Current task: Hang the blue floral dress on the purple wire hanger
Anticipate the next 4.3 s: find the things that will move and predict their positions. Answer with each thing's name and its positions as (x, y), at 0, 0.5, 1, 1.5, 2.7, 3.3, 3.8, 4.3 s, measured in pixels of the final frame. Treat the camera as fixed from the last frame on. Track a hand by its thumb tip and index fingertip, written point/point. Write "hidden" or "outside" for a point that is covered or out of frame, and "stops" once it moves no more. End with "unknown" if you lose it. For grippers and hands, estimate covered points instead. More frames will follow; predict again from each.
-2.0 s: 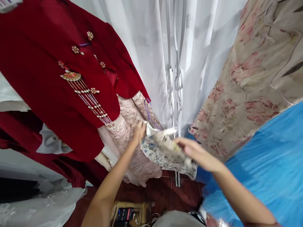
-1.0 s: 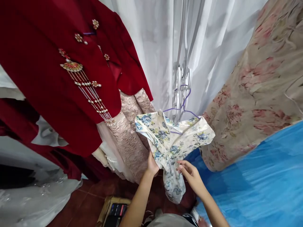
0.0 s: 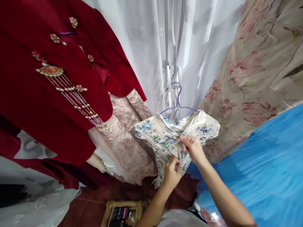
blue floral dress: (173, 140) (179, 151) (177, 141) (165, 151) (199, 181) (158, 152) (161, 151) (175, 149)
purple wire hanger: (178, 110) (178, 110) (178, 110) (178, 110) (178, 110) (182, 118) stops
left hand: (180, 163)/(180, 166) (171, 149)/(173, 144) (163, 103)/(164, 106) (133, 132)/(134, 134) (179, 191)/(180, 192) (143, 120)/(139, 126) (147, 114)/(144, 121) (160, 114)/(157, 119)
right hand: (178, 137)/(181, 149) (176, 116)/(174, 123) (173, 123)/(173, 130) (167, 155)/(170, 161) (206, 152)/(204, 156) (185, 134)/(191, 139) (182, 138)/(188, 144) (208, 138)/(206, 140)

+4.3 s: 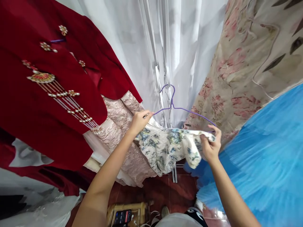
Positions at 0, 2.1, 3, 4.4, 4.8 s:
blue floral dress: (169, 146) (164, 145) (163, 139) (167, 135) (171, 146)
purple wire hanger: (174, 115) hidden (165, 112) stops
right hand: (201, 134)/(200, 136) (170, 153)/(172, 150) (171, 145)/(173, 147) (175, 150)/(178, 154) (172, 159)/(174, 160)

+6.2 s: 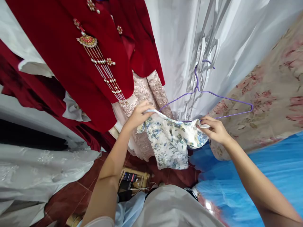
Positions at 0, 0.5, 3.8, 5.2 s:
blue floral dress: (171, 139) (180, 140) (180, 126) (188, 132)
left hand: (155, 111)/(156, 112) (174, 103)/(173, 96) unknown
right hand: (199, 127)/(199, 129) (200, 131)/(199, 134) (182, 145)/(180, 148) (184, 150)/(182, 158)

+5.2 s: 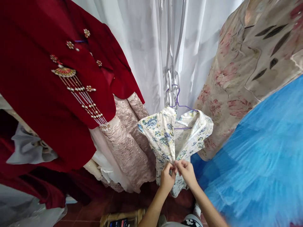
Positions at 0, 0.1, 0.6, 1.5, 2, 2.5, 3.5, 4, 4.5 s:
blue floral dress: (174, 142) (173, 141) (177, 142) (178, 140) (178, 150) (177, 145) (169, 144) (183, 149) (213, 176)
left hand: (174, 168)/(174, 172) (177, 172)/(177, 174) (182, 164)/(182, 164) (170, 100)/(172, 103) (134, 116)/(134, 121) unknown
right hand: (175, 160)/(176, 169) (177, 147)/(176, 155) (182, 112)/(181, 119) (172, 135)/(178, 142) (181, 155)/(186, 159) (182, 149)/(184, 156) (176, 149)/(177, 157) (184, 157)/(187, 164) (206, 162)/(203, 167)

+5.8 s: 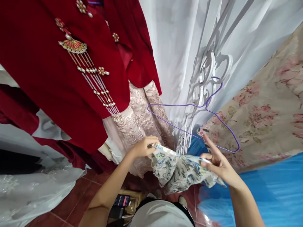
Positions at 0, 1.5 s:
blue floral dress: (182, 170) (184, 153)
purple wire hanger: (199, 120) (206, 117)
left hand: (155, 146)/(158, 150) (171, 105)/(166, 111)
right hand: (201, 160)/(202, 137) (237, 158)/(252, 142)

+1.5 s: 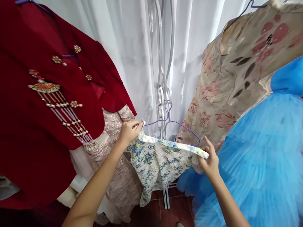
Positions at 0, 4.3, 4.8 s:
blue floral dress: (161, 163) (158, 162) (162, 153)
purple wire hanger: (169, 128) hidden (163, 123)
right hand: (198, 153)/(202, 139) (170, 172)/(169, 180) (164, 179)/(164, 190)

